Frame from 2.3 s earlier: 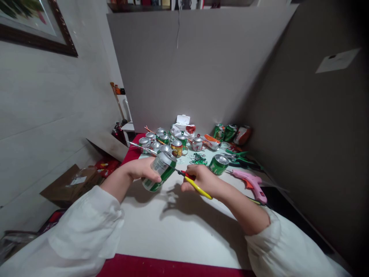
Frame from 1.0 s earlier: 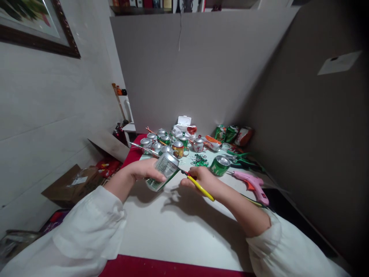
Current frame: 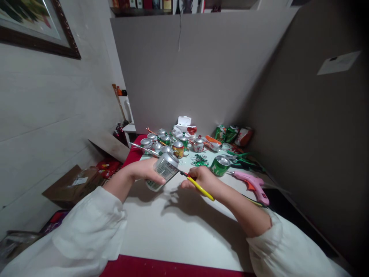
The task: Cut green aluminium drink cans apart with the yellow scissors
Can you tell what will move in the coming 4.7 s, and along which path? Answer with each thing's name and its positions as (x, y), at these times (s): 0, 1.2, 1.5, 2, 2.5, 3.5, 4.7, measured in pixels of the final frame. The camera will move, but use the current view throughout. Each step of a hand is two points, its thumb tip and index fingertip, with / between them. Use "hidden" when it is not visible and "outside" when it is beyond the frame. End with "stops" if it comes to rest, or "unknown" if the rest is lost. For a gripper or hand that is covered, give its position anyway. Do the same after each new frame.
left hand: (165, 184)/(169, 175) (163, 186)/(168, 175) (165, 184)/(169, 173) (155, 186)/(167, 179) (158, 182)/(165, 176) (156, 185)/(163, 179) (166, 185)/(168, 175)
right hand: (177, 186)/(194, 185) (177, 186)/(188, 187) (176, 182)/(190, 187) (175, 188)/(187, 190) (175, 182)/(187, 190) stops

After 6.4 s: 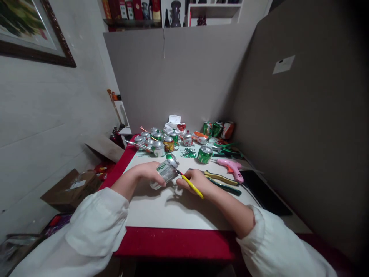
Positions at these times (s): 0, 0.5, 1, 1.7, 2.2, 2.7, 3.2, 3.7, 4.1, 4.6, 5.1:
green aluminium drink can: (165, 172) (162, 175) (161, 176) (162, 175) (164, 164) (164, 160) (164, 165) (130, 149) (104, 168) (102, 174) hidden
yellow and red handled scissors: (186, 179) (183, 183) (183, 181) (183, 180) (197, 164) (194, 165) (191, 167) (191, 169) (187, 170) stops
silver can top: hidden (171, 164) (171, 162) (179, 169) stops
left hand: (164, 186)/(167, 178) (161, 187)/(164, 178) (161, 188)/(162, 180) (161, 187)/(163, 179) (166, 179)/(167, 158) (170, 172)/(167, 153) (168, 171)/(169, 157) (127, 154)/(129, 141) (97, 165)/(104, 164) (97, 168)/(99, 167) unknown
right hand: (174, 182)/(184, 188) (170, 184)/(184, 193) (170, 184)/(185, 190) (173, 185)/(185, 190) (188, 159)/(186, 167) (185, 162)/(185, 170) (181, 165)/(182, 172) (182, 166)/(183, 172) (177, 169)/(179, 174) (176, 172)/(178, 176) (177, 173)/(178, 177)

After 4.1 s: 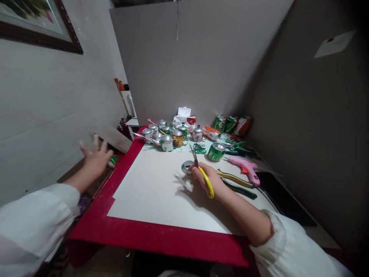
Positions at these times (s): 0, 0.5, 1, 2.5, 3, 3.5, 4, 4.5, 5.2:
green aluminium drink can: (112, 161) (110, 167) hidden (175, 161) (176, 156) (171, 160) (173, 165) (170, 153) (176, 158)
yellow and red handled scissors: (200, 169) (199, 171) (199, 172) (198, 181) (197, 182) (197, 183) (196, 184) (200, 169) (199, 173)
right hand: (190, 168)/(191, 173) (189, 171)/(189, 175) (189, 172)/(190, 177) (201, 161)/(185, 194) (203, 168)/(185, 199) (209, 164)/(189, 206) (204, 164)/(190, 208) (190, 170)/(191, 174) (186, 175)/(198, 175)

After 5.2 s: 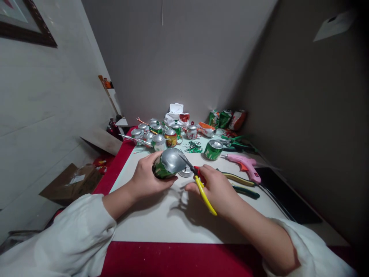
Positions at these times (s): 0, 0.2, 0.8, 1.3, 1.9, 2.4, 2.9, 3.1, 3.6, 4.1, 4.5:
green aluminium drink can: (169, 164) (169, 164) (167, 167) (170, 171) (170, 174) (170, 173) (171, 177) (170, 176) (166, 178) (163, 183) (170, 168)
left hand: (175, 176)/(169, 158) (175, 176)/(169, 158) (173, 178)/(166, 164) (176, 183)/(172, 163) (175, 187)/(173, 167) (174, 188)/(173, 168) (173, 196)/(176, 177) (173, 197)/(175, 177) (169, 201)/(169, 185) (159, 204)/(169, 185) (175, 190)/(169, 151)
right hand: (182, 184)/(196, 182) (183, 183)/(198, 183) (183, 183)/(198, 185) (182, 186)/(198, 185) (182, 190)/(197, 185) (182, 189)/(201, 187) (182, 194)/(195, 186) (181, 192)/(196, 187) (180, 194)/(197, 190) (178, 195)/(197, 192) (179, 184)/(195, 187)

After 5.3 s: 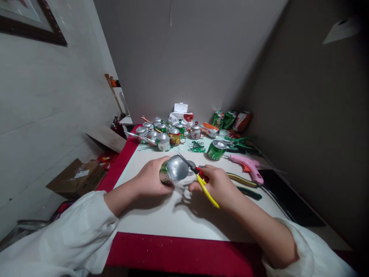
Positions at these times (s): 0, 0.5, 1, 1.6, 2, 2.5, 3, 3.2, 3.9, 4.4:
left hand: (172, 185)/(177, 167) (167, 195)/(170, 179) (166, 198)/(170, 181) (172, 193)/(176, 156) (171, 182)/(175, 164) (170, 186)/(175, 172) (170, 193)/(175, 179) (167, 198)/(172, 181) (170, 181)/(174, 158) (172, 183)/(177, 165)
right hand: (185, 183)/(204, 184) (183, 188)/(200, 187) (182, 190)/(197, 187) (184, 184)/(203, 187) (188, 183)/(199, 185) (186, 182)/(204, 184) (186, 188)/(200, 184) (185, 188)/(202, 188) (187, 183)/(198, 180) (188, 184)/(196, 180)

